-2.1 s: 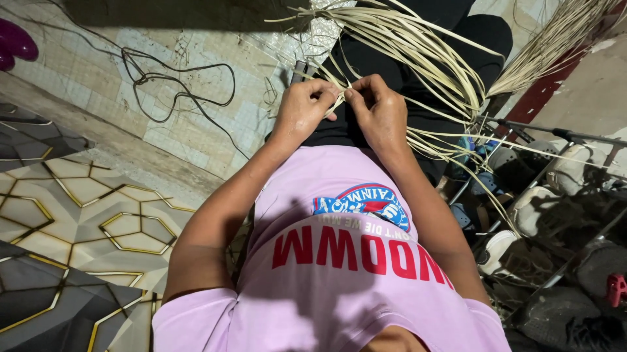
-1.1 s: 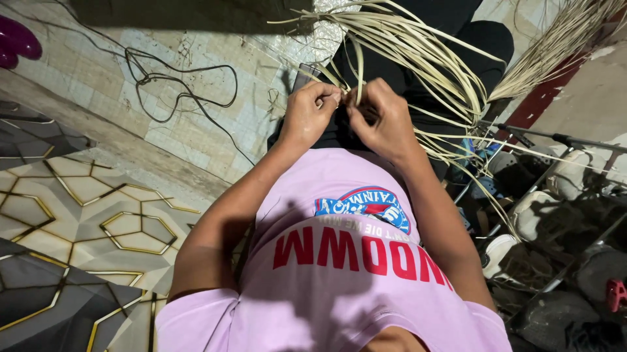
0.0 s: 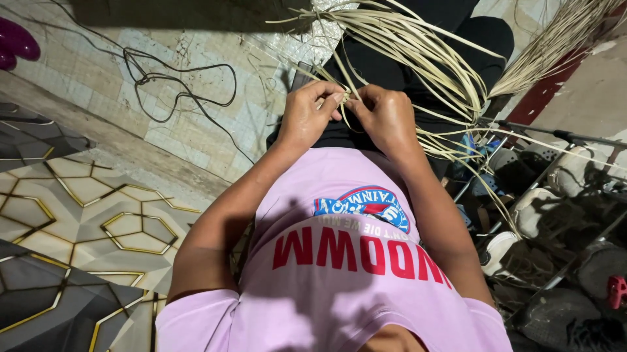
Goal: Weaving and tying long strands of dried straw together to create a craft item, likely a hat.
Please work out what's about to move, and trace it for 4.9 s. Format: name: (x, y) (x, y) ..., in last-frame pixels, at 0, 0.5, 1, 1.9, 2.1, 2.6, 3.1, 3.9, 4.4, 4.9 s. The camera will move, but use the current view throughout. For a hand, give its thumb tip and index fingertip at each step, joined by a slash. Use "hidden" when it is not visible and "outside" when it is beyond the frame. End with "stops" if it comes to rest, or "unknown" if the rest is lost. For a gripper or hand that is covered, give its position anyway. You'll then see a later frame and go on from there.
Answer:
small knotted straw bundle: (349, 97) (347, 96) (368, 106) (350, 97) (350, 97) (350, 97) (339, 112) (356, 97) stops
left hand: (337, 97)/(344, 94) (341, 99)/(343, 97) (341, 99)/(341, 98) (340, 93)/(341, 90) (329, 96)/(341, 86) (322, 90)/(320, 101) (283, 16)/(296, 36) (230, 59)/(211, 11) (345, 102)/(344, 95) (342, 91)/(342, 90)
right hand: (354, 106)/(355, 103) (350, 106)/(357, 106) (454, 70)/(403, 70) (343, 110)/(345, 113) (350, 100)/(350, 113) (349, 100)/(355, 111) (340, 118)/(343, 132) (358, 106)/(352, 120) (347, 105)/(352, 122) (349, 117)/(354, 122)

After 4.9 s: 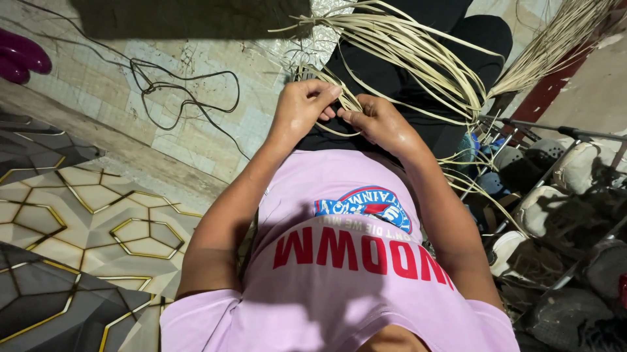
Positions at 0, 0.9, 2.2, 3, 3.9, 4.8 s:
small knotted straw bundle: (350, 101) (392, 133) (380, 139) (386, 135) stops
single long straw strand: hidden hidden hidden (395, 75) (456, 108) (409, 86)
left hand: (335, 92)/(336, 90) (334, 92)/(338, 96) (348, 110)/(337, 111) (362, 74)/(367, 59) (353, 40)/(361, 38) (326, 27)/(315, 15)
right hand: (343, 117)/(349, 121) (464, 223)/(473, 216) (424, 137)/(421, 131) (416, 89)/(406, 99) (549, 174)/(548, 173) (480, 134)/(470, 122)

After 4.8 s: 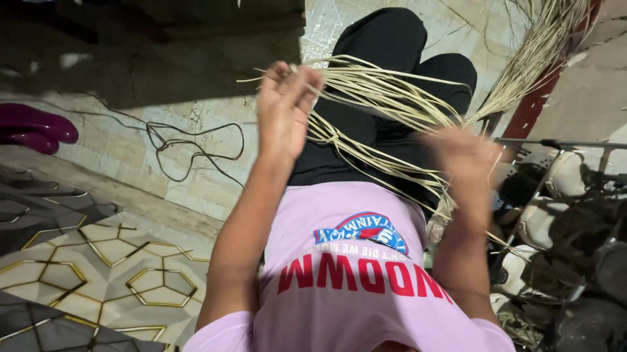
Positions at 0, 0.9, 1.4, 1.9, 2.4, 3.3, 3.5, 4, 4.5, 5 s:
single long straw strand: (377, 115) (407, 136) (355, 142) (424, 108) (382, 116) (372, 123) (375, 118) (383, 120) (390, 124) (342, 113)
left hand: (300, 77)/(290, 68) (282, 62)/(280, 56) (371, 126)/(381, 126) (266, 49)/(267, 39) (259, 70)/(264, 66) (231, 77)/(235, 73) (228, 79)/(231, 74) (222, 81)/(227, 78) (220, 81)/(225, 77) (181, 103)/(176, 93)
right hand: (449, 149)/(438, 140) (569, 199)/(574, 193) (383, 151)/(378, 156) (565, 169)/(566, 171) (542, 138)/(539, 121) (535, 150)/(554, 141) (568, 154)/(578, 147) (569, 148)/(572, 141) (560, 145)/(554, 150) (540, 121)/(537, 125)

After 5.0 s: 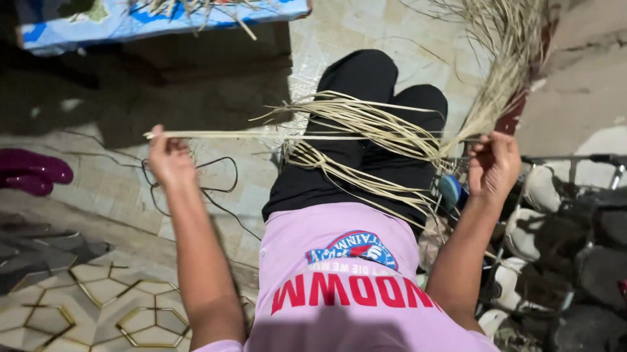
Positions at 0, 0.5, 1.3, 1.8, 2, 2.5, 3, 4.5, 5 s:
small knotted straw bundle: (358, 177) (358, 177) (358, 177) (358, 177) (358, 177) (319, 156) (322, 154) (351, 174) (357, 175)
single long straw strand: (318, 137) (304, 127) (291, 140) (319, 105) (298, 107) hidden hidden (332, 148) (390, 129)
left hand: (163, 135)/(159, 126) (128, 141)/(123, 131) (114, 151)/(114, 143) (43, 158)/(62, 163) (225, 165)/(208, 138) (315, 163)/(315, 162) (309, 155)/(309, 154) (312, 157)/(314, 156) (302, 159)/(306, 155)
right hand: (500, 134)/(498, 138) (500, 107)/(499, 112) (449, 105)/(437, 112) (544, 145)/(527, 158) (379, 179)/(373, 167) (327, 161)/(329, 163) (323, 151)/(327, 150) (355, 146)/(354, 142) unknown

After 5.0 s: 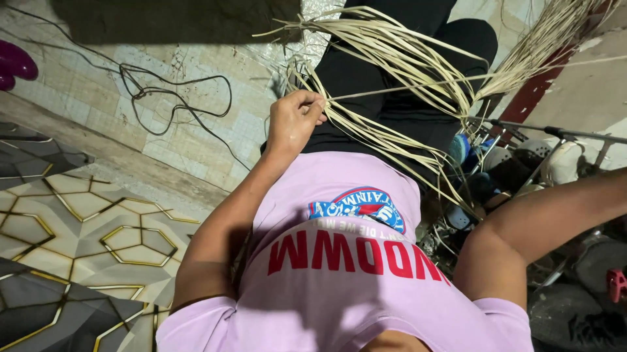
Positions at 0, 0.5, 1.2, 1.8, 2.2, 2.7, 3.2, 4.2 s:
small knotted straw bundle: (372, 132) (371, 131) (347, 121) (328, 106) (330, 104) (332, 107) (336, 114) (331, 110)
single long straw strand: (431, 84) (439, 64) (411, 61) (383, 70) (385, 73) (389, 74) (399, 71) (285, 85)

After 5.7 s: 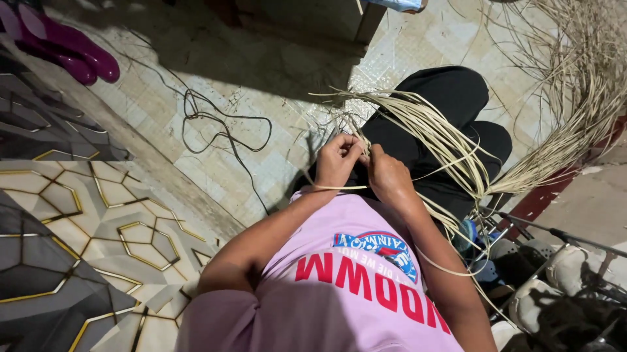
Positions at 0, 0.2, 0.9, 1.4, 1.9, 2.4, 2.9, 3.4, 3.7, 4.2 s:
small knotted straw bundle: (364, 149) (361, 153) (365, 147) (368, 139) (370, 141) (398, 170) (408, 187) (430, 205) (436, 209) (412, 192)
single long straw strand: (343, 188) (347, 187) (432, 231) (431, 219) (430, 227) (463, 292) hidden hidden hidden hidden
left hand: (361, 146)/(361, 145) (349, 122)/(349, 124) (148, 8)/(154, 2) (329, 122)/(334, 120) (369, 132)/(360, 141) (360, 126)/(359, 129) (366, 138)/(370, 140) (376, 145)/(372, 148) (381, 152)/(372, 158) (382, 148)/(371, 155)
right hand: (362, 160)/(371, 162) (361, 162)/(367, 170) (366, 155)/(370, 169) (369, 148)/(368, 158) (369, 148)/(367, 159) (420, 206)/(422, 205) (458, 279)/(456, 276) (377, 166)/(383, 167) (388, 177)/(393, 177) (456, 146)/(456, 147)

